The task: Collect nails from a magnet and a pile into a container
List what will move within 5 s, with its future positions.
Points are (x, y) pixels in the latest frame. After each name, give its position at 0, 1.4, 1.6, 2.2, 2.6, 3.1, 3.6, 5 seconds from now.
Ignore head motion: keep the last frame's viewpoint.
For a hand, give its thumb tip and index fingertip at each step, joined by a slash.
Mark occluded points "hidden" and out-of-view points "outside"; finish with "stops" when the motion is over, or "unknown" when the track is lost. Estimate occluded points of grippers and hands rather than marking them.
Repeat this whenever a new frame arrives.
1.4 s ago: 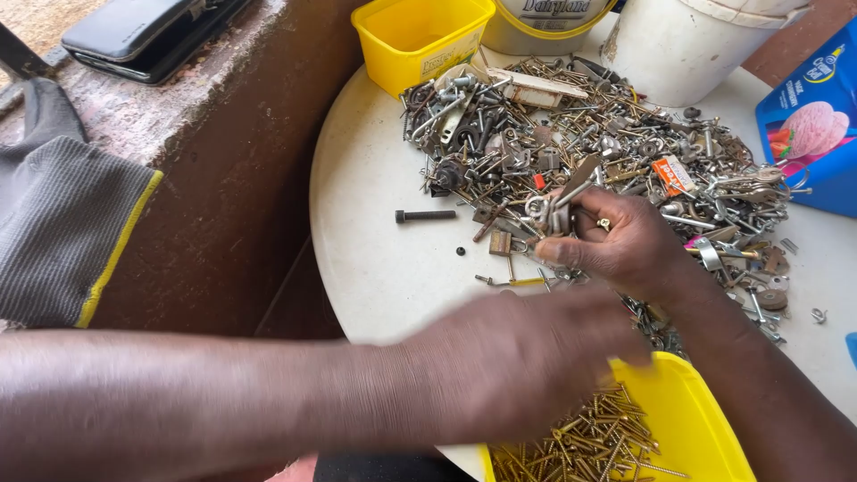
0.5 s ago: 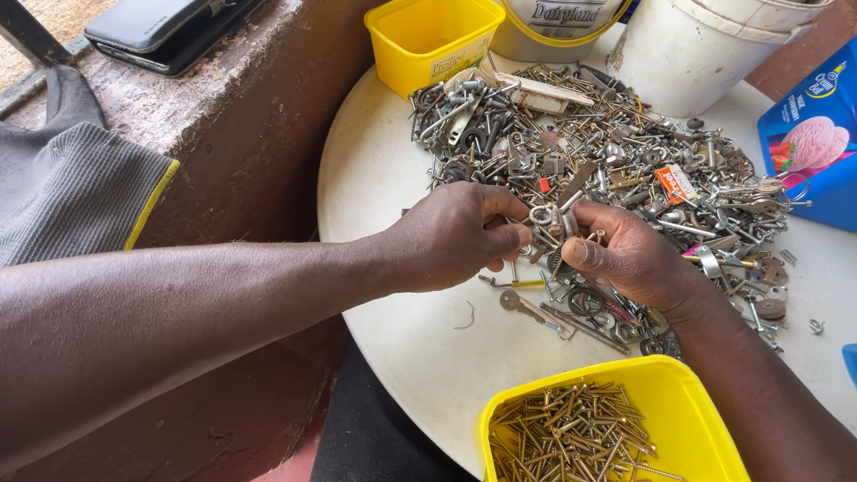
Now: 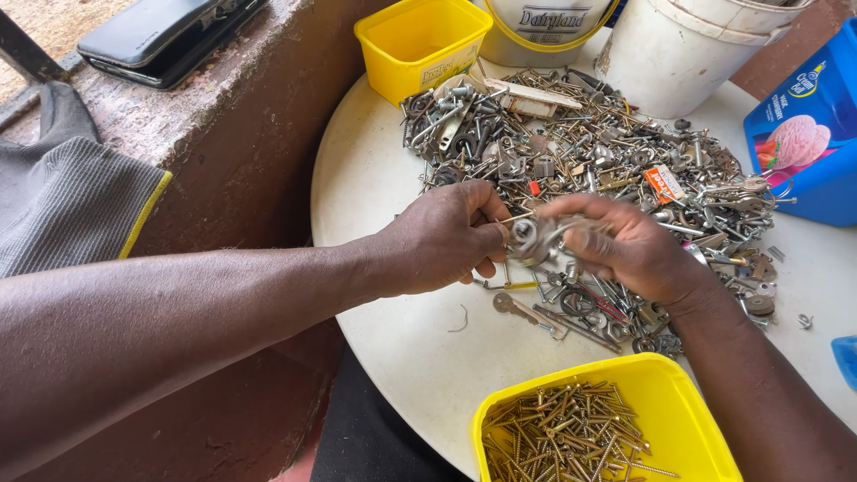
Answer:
round magnet with clinging metal hardware: (538, 238) (548, 264) stops
long brass screw: (514, 218) (633, 352) hidden hidden hidden hidden hidden hidden
small bunch of brass screws: hidden (601, 238) (603, 243) (609, 236) (594, 236) (597, 227) (640, 280) hidden
left hand: (501, 233)/(508, 232) (598, 357)/(627, 345) (572, 359)/(619, 334) (487, 244)/(518, 228) (510, 286)/(526, 266) (492, 262)/(504, 250) (479, 253)/(508, 245) (490, 265)/(518, 248)
right hand: (569, 236)/(539, 218) (552, 274)/(543, 240) (556, 280)/(541, 243) (566, 250)/(554, 248) (555, 235)/(544, 236) (553, 220)/(545, 217) (653, 247)/(591, 274) (553, 245)/(551, 234)

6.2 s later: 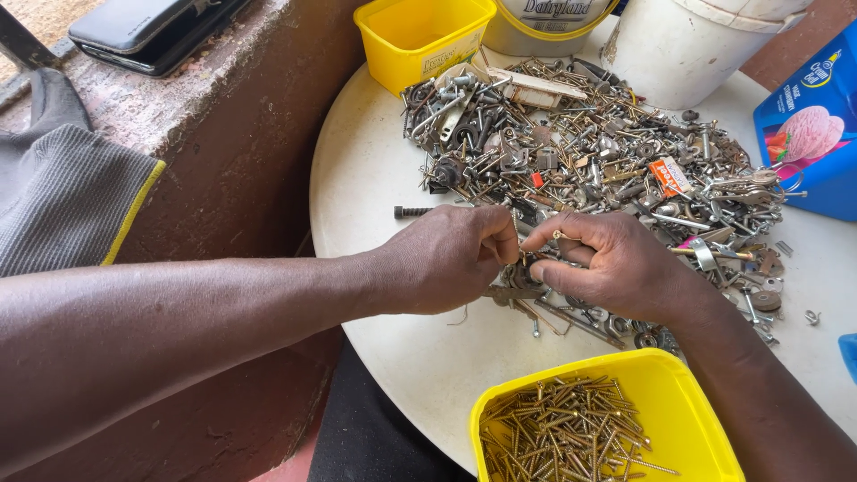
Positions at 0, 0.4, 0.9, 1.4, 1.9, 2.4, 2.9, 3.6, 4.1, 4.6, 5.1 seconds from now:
round magnet with clinging metal hardware: (522, 273) (522, 273) (522, 273) (522, 273) (522, 273) (545, 268) (541, 245) (542, 227) (550, 226) (577, 195) (599, 197)
small brass padlock: hidden hidden hidden hidden hidden hidden hidden hidden hidden (533, 198) (555, 205)
thick grey metal rod: (525, 226) (525, 226) (525, 226) (525, 226) (525, 226) (525, 226) (521, 234) (516, 244) (520, 243) (535, 230) (547, 240)
small bunch of brass screws: (558, 236) (552, 237) (579, 203) (595, 212) hidden hidden hidden hidden hidden hidden hidden
left hand: (483, 255)/(506, 261) (491, 261)/(510, 275) (490, 269)/(513, 291) (492, 259)/(511, 283) (485, 261)/(506, 276) (483, 255)/(498, 272) (480, 240)/(498, 253) (474, 242)/(499, 240) (474, 249)/(497, 246) stops
right hand: (539, 271)/(529, 256) (534, 252)/(519, 254) (589, 185)/(556, 196) (593, 187)/(589, 215) (563, 260)/(546, 247) (566, 291)/(515, 244) (547, 271)/(533, 234) (563, 234)/(573, 217) (547, 240)/(574, 209) (595, 197)/(589, 201) (628, 182)/(588, 194)

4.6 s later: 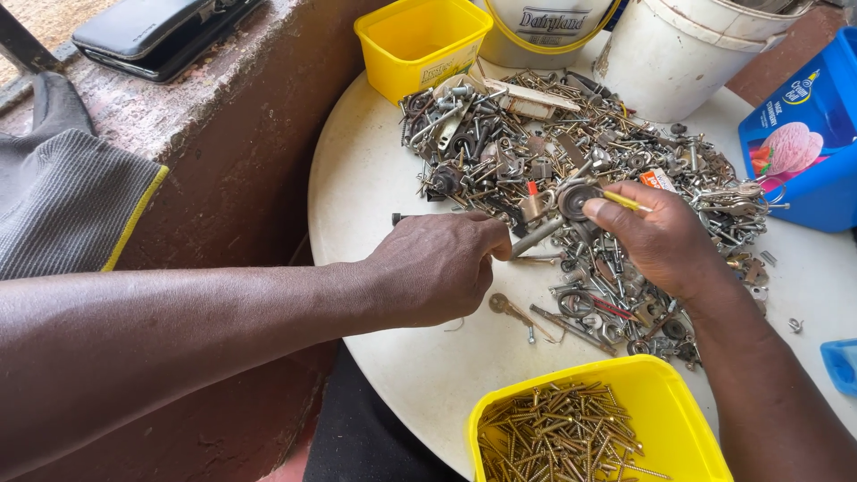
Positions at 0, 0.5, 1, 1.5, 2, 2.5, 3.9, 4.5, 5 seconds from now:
round magnet with clinging metal hardware: (578, 204) (600, 206) (602, 205) (597, 212) (542, 244) (537, 247) (550, 225) (542, 238) (529, 262)
small brass padlock: (532, 206) (553, 213) (552, 213) (549, 229) (508, 253) hidden hidden hidden hidden
thick grey metal rod: (536, 237) (548, 247) (544, 245) (544, 249) hidden hidden (521, 257) (520, 258) hidden
left hand: (480, 255)/(505, 255) (482, 267)/(500, 258) (483, 269)/(499, 262) (487, 267)/(493, 273) (520, 278)/(511, 242) (509, 256)/(497, 256) (509, 267)/(479, 276) (503, 271)/(485, 274) (497, 274)/(480, 270)
right hand: (592, 206)/(585, 210) (624, 192)/(585, 203) (625, 193)/(586, 203) (618, 202)/(584, 220) (558, 236)/(555, 261) (554, 242)/(547, 267) (567, 224)/(551, 238) (556, 245)/(563, 239) (563, 264)/(566, 262)

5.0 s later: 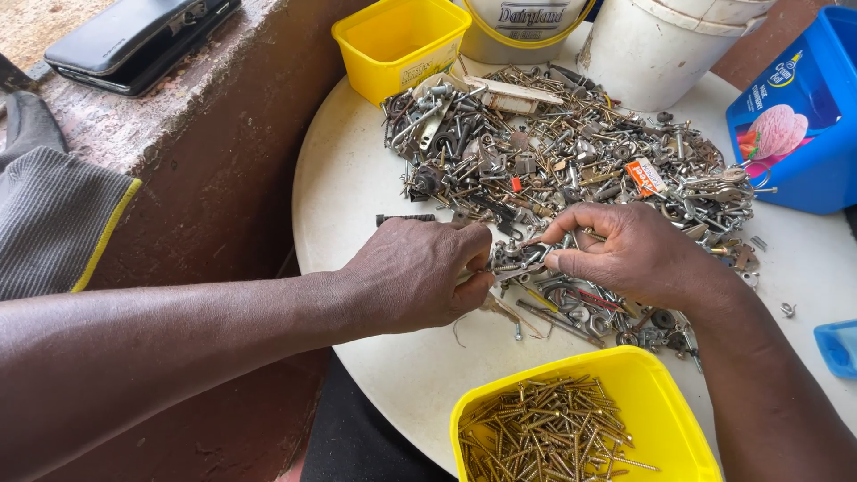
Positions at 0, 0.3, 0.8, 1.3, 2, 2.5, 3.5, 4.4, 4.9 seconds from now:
round magnet with clinging metal hardware: (516, 258) (516, 258) (506, 262) (501, 262) (491, 258) (491, 258) (499, 285) (508, 304) (506, 304)
thick grey metal rod: hidden hidden hidden hidden (458, 259) (458, 259) (465, 272) (477, 285) (487, 286)
small bunch of brass screws: hidden (595, 230) hidden hidden (663, 235) hidden hidden hidden hidden
left hand: (482, 273)/(465, 269) (483, 272)/(466, 268) (477, 253)/(460, 248) (482, 254)/(463, 250) (568, 398)/(555, 369) (531, 392)/(506, 362) (428, 287)/(416, 282) (440, 292)/(435, 288) (456, 315)/(448, 294)
right hand: (549, 260)/(553, 258) (556, 263)/(565, 241) (539, 271)/(550, 273) (574, 247)/(564, 250) (624, 267)/(619, 271) (661, 337)/(617, 340) (545, 288)/(521, 279) (569, 243)/(547, 238) (569, 229)/(553, 220)

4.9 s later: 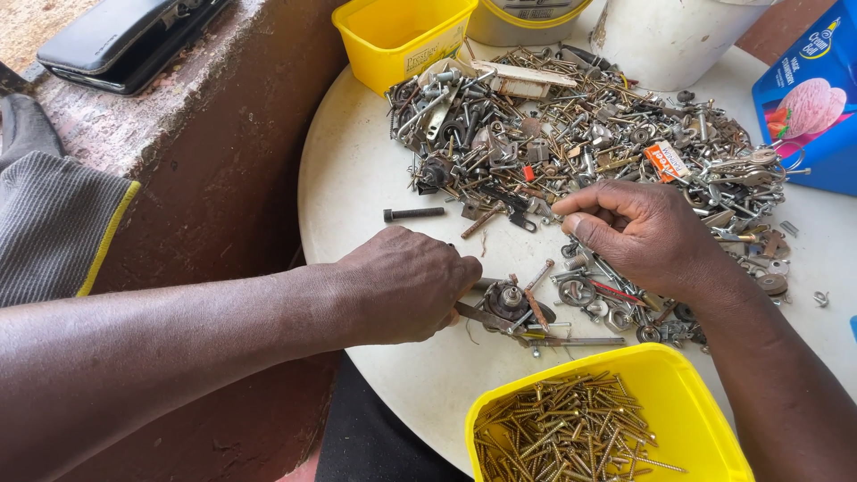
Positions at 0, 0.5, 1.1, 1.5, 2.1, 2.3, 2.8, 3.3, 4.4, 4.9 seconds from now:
flat black slotted bracket: (513, 210) (513, 210) (513, 210) (513, 210) (513, 223) (515, 231) (520, 275) stops
short brass bolt: hidden hidden hidden hidden hidden hidden hidden (476, 224) (505, 234) (522, 224)
left hand: (456, 315)/(448, 293) (482, 285)/(459, 270) (491, 293)/(493, 259) (506, 351)/(515, 270) (492, 353)/(499, 293) (491, 349)/(500, 293) (489, 345)/(498, 291) (494, 352)/(513, 273) (495, 319)/(495, 292) (515, 401)/(494, 374)
right hand: (573, 222)/(557, 213) (557, 233)/(546, 220) (560, 230)/(545, 217) (570, 202)/(562, 189) (564, 193)/(553, 199) (525, 227)/(532, 235) (534, 247)/(534, 237) (504, 229)/(501, 221) (527, 235)/(522, 241) (534, 235)/(526, 241)

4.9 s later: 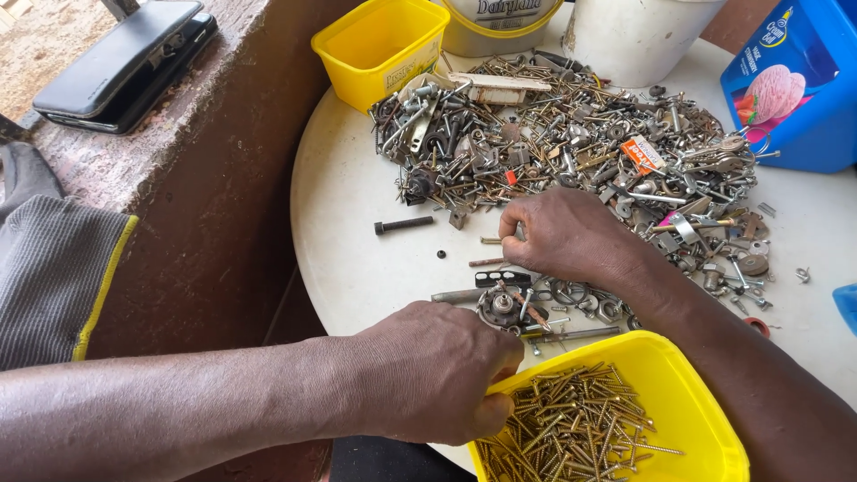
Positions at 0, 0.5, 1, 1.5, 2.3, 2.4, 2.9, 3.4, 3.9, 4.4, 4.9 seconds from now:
round magnet with clinging metal hardware: (502, 307) (502, 307) (503, 303) (597, 273) (637, 264) (639, 260) (640, 251) (640, 251) (640, 251) (640, 251) hidden
yellow tub of brass nails: (605, 415) (548, 417) (548, 407) (548, 407) (548, 407) (548, 407) (548, 407) (548, 407) (548, 407) (485, 351) (471, 344)
small brass padlock: hidden hidden (441, 314) (441, 314) (441, 314) (441, 314) (445, 309) (447, 306) (442, 250) (437, 185) (496, 212)
thick grey metal rod: (457, 296) (457, 296) (457, 296) (548, 274) (575, 259) (577, 260) (578, 258) (578, 258) (578, 258) (578, 258) hidden
long thin steel rod: (576, 335) (576, 335) (576, 335) (576, 335) (576, 335) (576, 335) (576, 335) (584, 292) (602, 293) hidden hidden
flat black slotted bracket: (502, 278) (502, 278) (495, 286) (578, 257) hidden hidden hidden hidden hidden hidden hidden
left hand: (505, 406)/(484, 381) (490, 356)/(464, 343) (422, 278)/(450, 263) (407, 286)/(415, 288) (423, 288)/(416, 301) (422, 294)/(415, 302) (450, 312)/(435, 298) (449, 305)/(439, 289) (447, 303)/(426, 285) (441, 194)/(428, 188) (509, 235)/(511, 196)
right hand: (515, 240)/(510, 246) (516, 240)/(506, 239) (498, 322)/(473, 298) (601, 278)/(591, 275) (617, 287)/(605, 274) (616, 277)/(596, 253) (591, 335)/(569, 305) (591, 299)/(605, 300) (621, 353)/(612, 336) (565, 310)/(547, 296) (501, 231)/(486, 234)

